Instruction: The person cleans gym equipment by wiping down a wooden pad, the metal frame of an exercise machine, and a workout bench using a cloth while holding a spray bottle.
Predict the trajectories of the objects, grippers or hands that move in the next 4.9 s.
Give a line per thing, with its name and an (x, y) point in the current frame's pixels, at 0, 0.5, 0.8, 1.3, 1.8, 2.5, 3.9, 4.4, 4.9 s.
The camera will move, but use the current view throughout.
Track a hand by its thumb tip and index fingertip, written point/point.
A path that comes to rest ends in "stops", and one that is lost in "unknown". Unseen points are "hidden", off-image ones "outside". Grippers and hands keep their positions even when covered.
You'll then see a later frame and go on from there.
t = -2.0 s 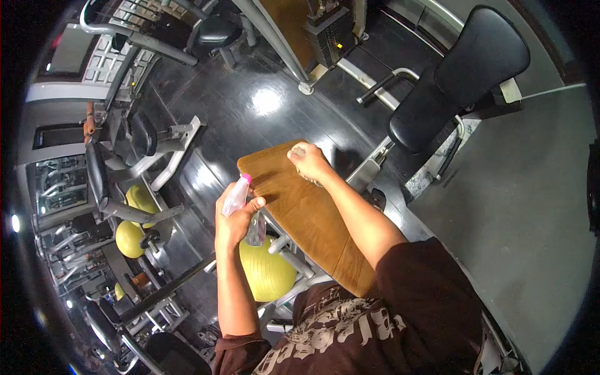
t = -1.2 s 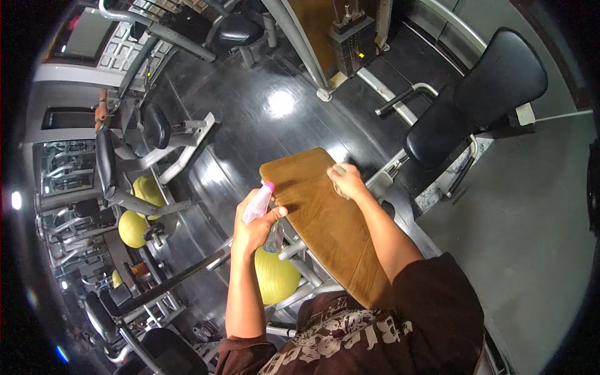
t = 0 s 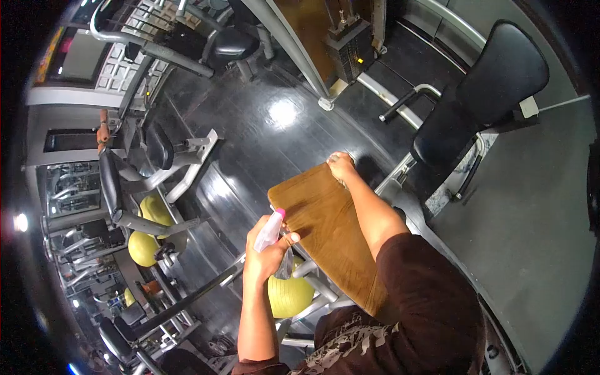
beige cleaning cloth: (336, 164) (349, 176) (331, 162) (327, 162) (332, 180) (323, 172) (295, 183) (294, 178) (307, 197)
right hand: (328, 160)/(331, 162) (339, 166)/(342, 167) (325, 160)/(324, 162) (321, 162)/(319, 161) (327, 181)/(327, 179) (317, 172)/(317, 170) (287, 185)/(289, 183) (286, 181)/(288, 178) (296, 195)/(298, 193)

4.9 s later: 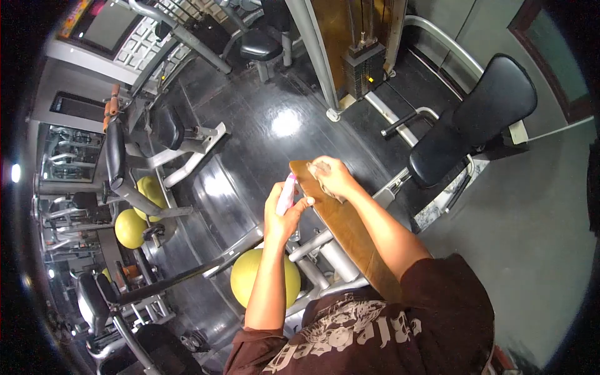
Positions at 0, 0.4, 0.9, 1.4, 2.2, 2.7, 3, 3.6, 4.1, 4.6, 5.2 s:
clear spray bottle with pink nozzle: (287, 200) (273, 250) (280, 290) (296, 335) (370, 358) (381, 352) (367, 356) (326, 343) (312, 341) (304, 338) (301, 333)
beige cleaning cloth: (321, 174) (327, 200) (328, 187) (373, 257) (432, 343) (426, 351) (409, 351) (402, 336) (408, 346) (390, 317) (411, 346)
left hand: (315, 199)/(296, 192) (291, 241)/(283, 237) (294, 282)/(289, 280) (310, 331)/(306, 329) (384, 360)/(377, 357) (392, 354)/(384, 351) (379, 359)/(373, 354) (339, 348)/(335, 343) (326, 347)/(321, 343) (318, 344)/(316, 338) (314, 337)/(312, 334)
right hand: (312, 170)/(313, 170) (321, 202)/(322, 198) (287, 194)/(282, 188) (329, 257)/(327, 250) (437, 335)/(437, 326) (424, 348)/(430, 340) (406, 351)/(415, 346) (402, 333)/(412, 333) (393, 328)/(400, 326) (361, 303)/(367, 297) (392, 333)/(395, 326)

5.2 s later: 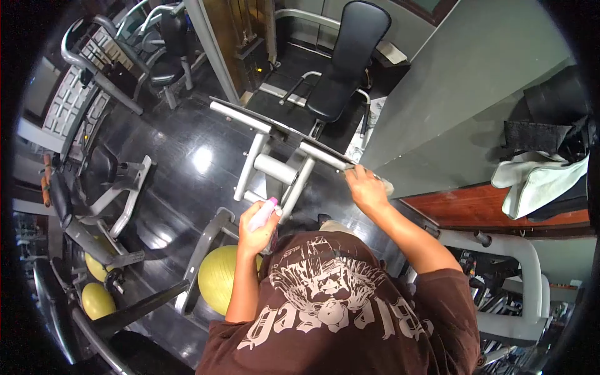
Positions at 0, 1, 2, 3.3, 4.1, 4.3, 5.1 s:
clear spray bottle with pink nozzle: (263, 215) (250, 226) (260, 219) (270, 213) (266, 220) (273, 215) (255, 229)
beige cleaning cloth: (383, 187) (329, 160) (378, 192) (372, 195) (380, 190) (395, 200) (347, 168)
left hand: (279, 212)/(275, 211) (265, 223)/(260, 220) (277, 217)/(272, 214) (286, 213)/(282, 209) (283, 219)/(279, 217) (290, 215)/(285, 214) (271, 227)/(266, 226)
right hand: (355, 184)/(352, 175) (296, 156)/(300, 152) (350, 186)/(351, 181) (343, 186)/(346, 178) (348, 184)/(349, 173) (366, 192)/(366, 178) (312, 164)/(313, 157)

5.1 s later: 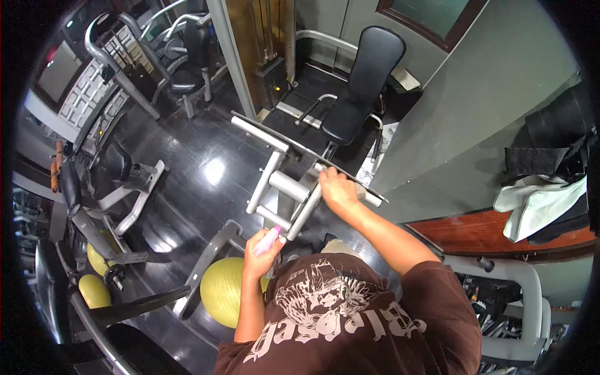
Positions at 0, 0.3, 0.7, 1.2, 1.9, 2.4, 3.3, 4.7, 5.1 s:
clear spray bottle with pink nozzle: (267, 241) (274, 235) (296, 220) (292, 225) (263, 247) (266, 247) (265, 253) stops
beige cleaning cloth: (358, 190) (370, 207) (374, 238) (327, 203) (319, 194) (308, 214) (317, 195) (316, 229) (319, 204)
left hand: (283, 240)/(278, 239) (290, 236)/(284, 232) (309, 221)/(302, 219) (305, 228)/(297, 225) (278, 245)/(271, 246) (280, 245)/(273, 246) (280, 250)/(274, 251) stops
right hand: (326, 184)/(327, 177) (373, 213)/(372, 198) (371, 230)/(375, 224) (328, 200)/(332, 192) (317, 199)/(318, 191) (310, 220)/(307, 208) (313, 203)/(312, 192) (312, 222)/(315, 217) (329, 183)/(330, 183)

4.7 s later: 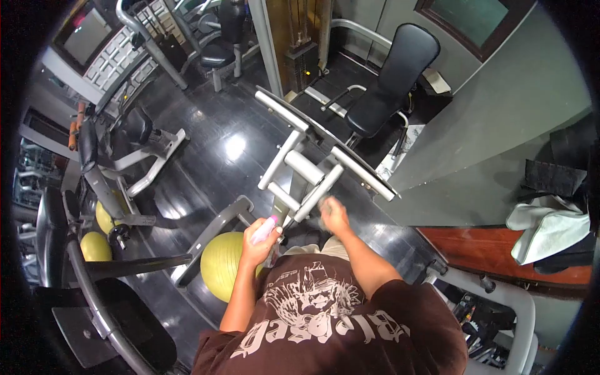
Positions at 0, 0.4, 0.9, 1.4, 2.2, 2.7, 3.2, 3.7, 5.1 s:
beige cleaning cloth: (324, 214) (332, 190) (337, 193) (329, 215) (333, 192) (310, 207) (324, 228) (332, 219) (305, 224)
right hand: (322, 206)/(325, 201) (345, 171)/(345, 171) (345, 174)/(344, 176) (329, 199)/(333, 196) (335, 180)/(341, 173) (311, 212)/(307, 203) (296, 229)/(295, 224) (303, 219)/(303, 214) (309, 231)/(304, 224)

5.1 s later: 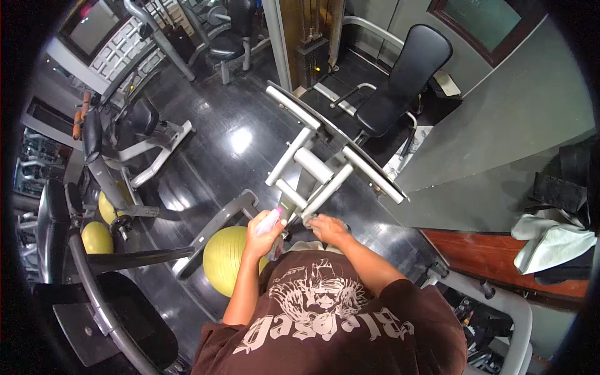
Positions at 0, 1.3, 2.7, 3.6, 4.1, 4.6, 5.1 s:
clear spray bottle with pink nozzle: (268, 223) (266, 222) (279, 242) (275, 260) (271, 236) (289, 202) (283, 189)
beige cleaning cloth: (312, 222) (313, 212) (329, 222) (308, 217) (328, 195) (334, 225) (331, 188)
left hand: (284, 222)/(279, 220) (283, 223)/(278, 220) (296, 237)/(289, 236) (290, 254)/(285, 254) (287, 233)/(281, 233) (303, 200)/(298, 203) (296, 188)/(291, 190)
right hand: (316, 229)/(311, 222) (320, 213)/(316, 205) (332, 203)/(335, 202) (308, 225)/(304, 216) (327, 200)/(326, 187) (332, 226)/(330, 218) (331, 192)/(330, 182)

